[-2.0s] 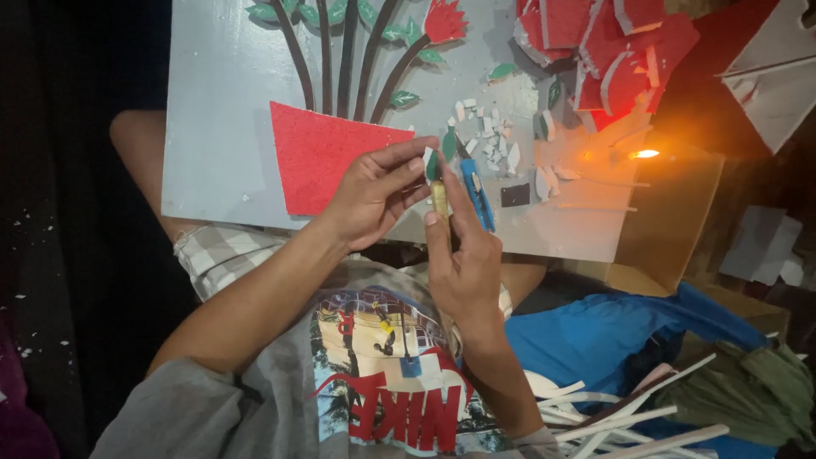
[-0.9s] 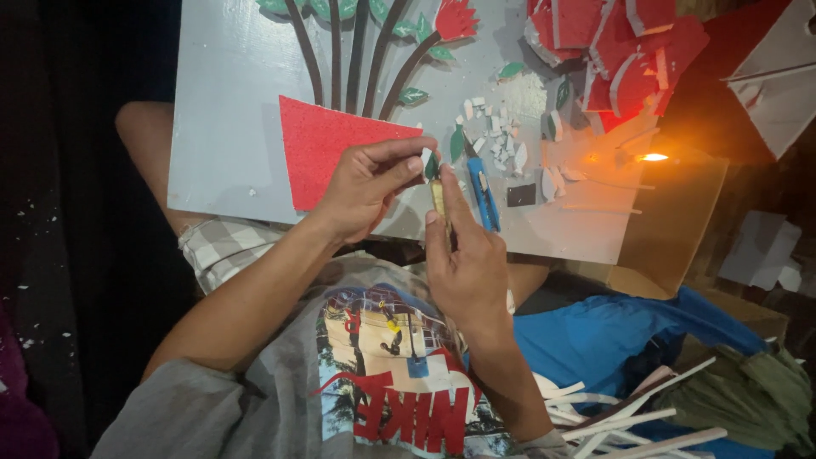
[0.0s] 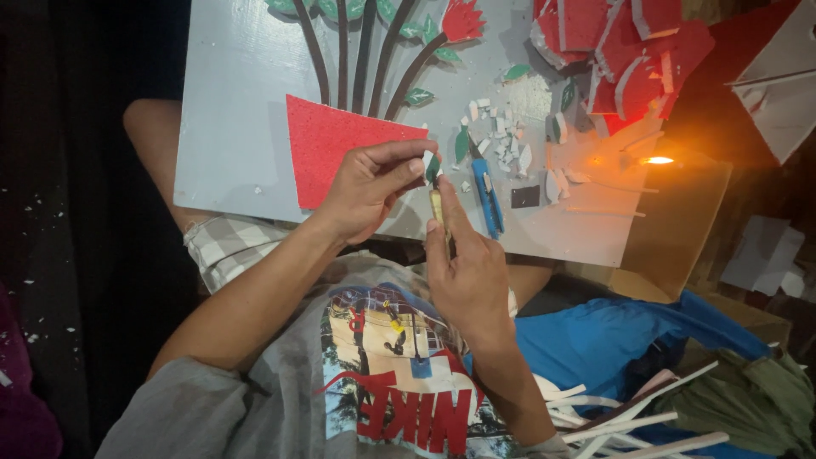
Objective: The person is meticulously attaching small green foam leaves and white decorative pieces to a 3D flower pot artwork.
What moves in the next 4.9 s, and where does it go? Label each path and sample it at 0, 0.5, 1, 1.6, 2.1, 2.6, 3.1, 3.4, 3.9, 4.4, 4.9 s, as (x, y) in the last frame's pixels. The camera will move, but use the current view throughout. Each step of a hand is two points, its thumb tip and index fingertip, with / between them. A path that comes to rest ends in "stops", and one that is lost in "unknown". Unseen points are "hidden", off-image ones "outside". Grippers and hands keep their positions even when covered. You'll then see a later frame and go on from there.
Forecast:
craft knife with yellowish handle: (437, 210) (448, 208) (443, 205) (442, 205) (438, 207) (436, 214) (441, 208) (440, 207) (440, 217) (468, 209) (453, 206)
right hand: (437, 223)/(442, 177) (448, 221)/(454, 169) (442, 216)/(449, 166) (441, 217)/(445, 169) (441, 223)/(442, 175) (440, 226)/(437, 182) (444, 219)/(447, 171) (441, 220)/(445, 173) (444, 232)/(442, 185) (478, 216)/(473, 181) (461, 216)/(459, 187)

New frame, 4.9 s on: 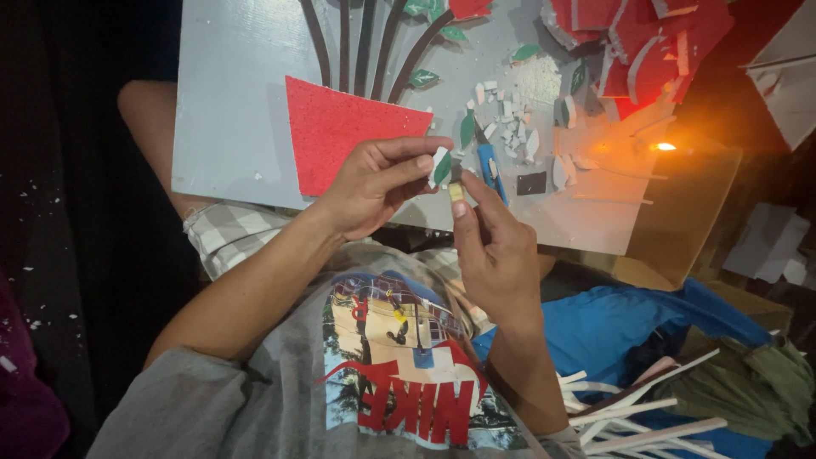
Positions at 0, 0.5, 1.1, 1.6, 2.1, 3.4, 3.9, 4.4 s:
craft knife with yellowish handle: (458, 198) (457, 198) (454, 199) (453, 201) (450, 202) (456, 204) (452, 204) (445, 211)
right hand: (466, 208)/(464, 177) (466, 206)/(462, 177) (460, 204)/(459, 176) (459, 207)/(459, 177) (456, 211)/(455, 180) (463, 212)/(462, 181) (459, 212)/(458, 179) (451, 221)/(449, 190)

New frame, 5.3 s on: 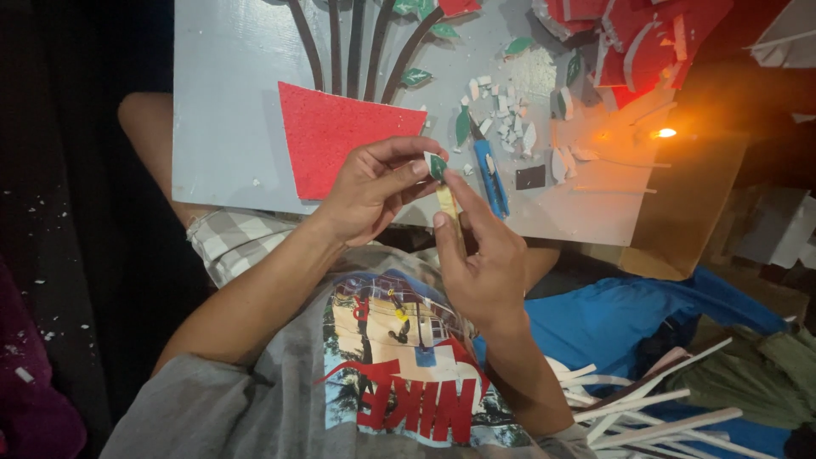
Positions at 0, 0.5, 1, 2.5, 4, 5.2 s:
small green and white foam leaf: (435, 166) (435, 169) (434, 165) (433, 167) (454, 180) (453, 183)
craft knife with yellowish handle: (447, 207) (447, 209) (460, 214) (458, 232) (476, 218) (465, 217)
left hand: (425, 166)/(434, 142) (425, 165)/(433, 146) (421, 162)/(432, 140) (424, 164)/(433, 141) (449, 186)/(453, 151) (450, 186)/(454, 156)
right hand: (446, 214)/(448, 172) (448, 216)/(447, 175) (464, 227)/(464, 186) (465, 245)/(456, 211) (480, 223)/(478, 187) (472, 221)/(467, 185)

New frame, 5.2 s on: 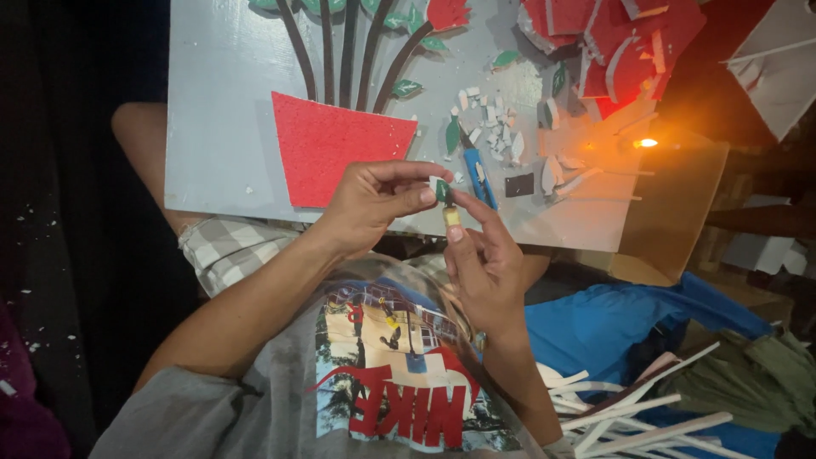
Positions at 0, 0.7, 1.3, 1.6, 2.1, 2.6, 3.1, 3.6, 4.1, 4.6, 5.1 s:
craft knife with yellowish handle: (453, 223) (447, 223) (447, 226) (448, 225) (447, 222) (442, 226) (450, 227) (446, 230) (457, 240) (451, 237) (449, 257)
left hand: (437, 193)/(441, 164) (432, 194)/(435, 167) (429, 194)/(433, 166) (429, 196)/(434, 169) (428, 196)/(434, 168) (427, 196)/(431, 170) (431, 199)/(436, 171) (428, 196)/(436, 169) (427, 186)/(434, 163) (413, 175)/(424, 154) (419, 185)/(436, 167)
right hand: (459, 226)/(454, 192) (451, 228)/(448, 192) (452, 229)/(449, 192) (452, 229)/(450, 193) (453, 228)/(449, 192) (446, 232)/(444, 193) (455, 231)/(451, 197) (448, 235)/(446, 199) (463, 242)/(457, 209) (458, 232)/(447, 204) (456, 224)/(441, 193)

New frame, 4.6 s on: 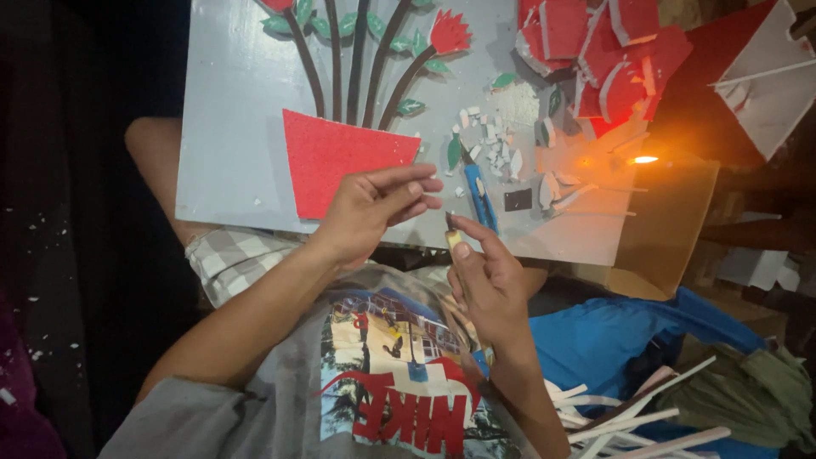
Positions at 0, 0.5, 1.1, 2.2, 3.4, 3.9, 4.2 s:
small green and white foam leaf: (434, 203) (432, 206) (439, 217) (438, 220) stops
craft knife with yellowish handle: (456, 247) (454, 268) (461, 257) (455, 249) (459, 260) stops
left hand: (420, 188)/(430, 168) (426, 198)/(442, 180) (432, 221)/(441, 193) (428, 225)/(439, 198) (427, 229)/(438, 203) stops

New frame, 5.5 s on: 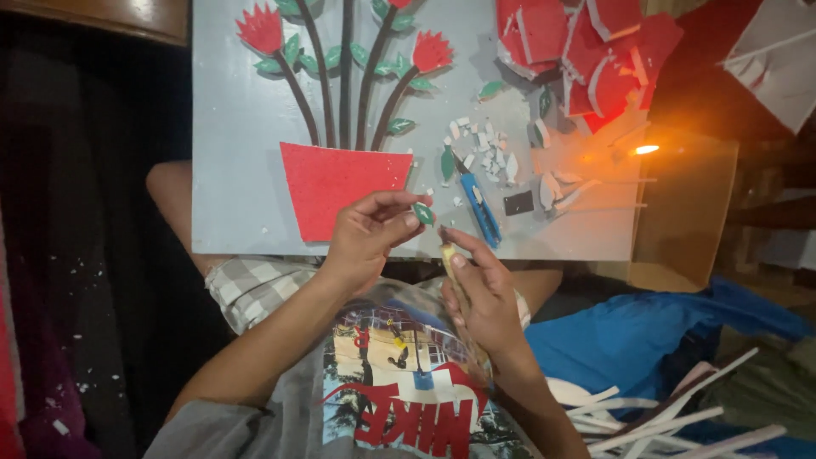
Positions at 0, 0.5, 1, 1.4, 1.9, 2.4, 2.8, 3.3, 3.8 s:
small green and white foam leaf: (423, 213) (426, 222) (425, 226) (425, 227) (426, 229) (428, 229) stops
left hand: (419, 219)/(414, 195) (422, 230)/(418, 203) (426, 231)/(423, 207) (427, 232)/(424, 210) (426, 234)/(424, 213) (426, 234)/(425, 214) (426, 235)/(425, 215) (427, 236)/(426, 214) (423, 233)/(427, 196)
right hand: (457, 255)/(445, 229) (457, 254)/(445, 222) (452, 255)/(441, 224) (450, 258)/(440, 226) (451, 259)/(440, 226) (455, 260)/(445, 229) (455, 261)/(446, 230) (453, 261)/(444, 229) (456, 276)/(447, 238)

